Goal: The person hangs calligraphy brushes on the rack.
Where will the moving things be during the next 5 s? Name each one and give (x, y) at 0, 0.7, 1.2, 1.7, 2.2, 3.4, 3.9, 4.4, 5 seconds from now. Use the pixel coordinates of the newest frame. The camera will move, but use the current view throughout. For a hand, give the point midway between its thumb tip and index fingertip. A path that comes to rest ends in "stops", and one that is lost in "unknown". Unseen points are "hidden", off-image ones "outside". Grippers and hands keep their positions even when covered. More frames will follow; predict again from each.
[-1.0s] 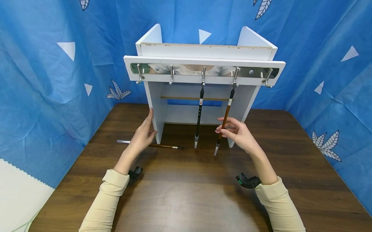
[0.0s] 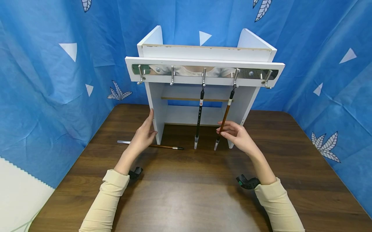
left hand: (153, 121) (153, 122) (153, 124) (149, 127) (151, 137) (150, 147) (149, 149) (149, 152) (148, 154)
right hand: (220, 129) (225, 131) (235, 133) (246, 131) (246, 122) (242, 121) stops

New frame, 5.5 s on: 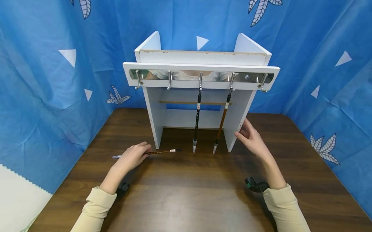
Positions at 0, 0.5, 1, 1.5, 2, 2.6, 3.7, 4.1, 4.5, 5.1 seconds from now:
dark reddish-brown calligraphy brush: (147, 153) (149, 152) (153, 149) (154, 145) (153, 145) (157, 138) (160, 133) stops
left hand: (148, 157) (149, 155) (152, 153) (153, 149) (154, 146) (155, 144) (159, 138) (161, 136) stops

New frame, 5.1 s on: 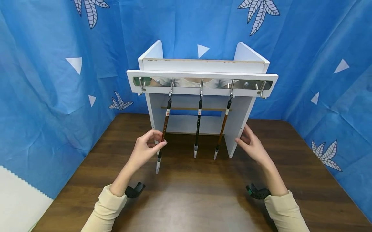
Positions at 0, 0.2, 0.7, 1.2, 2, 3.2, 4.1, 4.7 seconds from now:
dark reddish-brown calligraphy brush: (163, 137) (163, 136) (163, 137) (164, 136) (165, 135) (170, 131) stops
left hand: (163, 141) (162, 140) (162, 141) (163, 139) (165, 138) (170, 137) stops

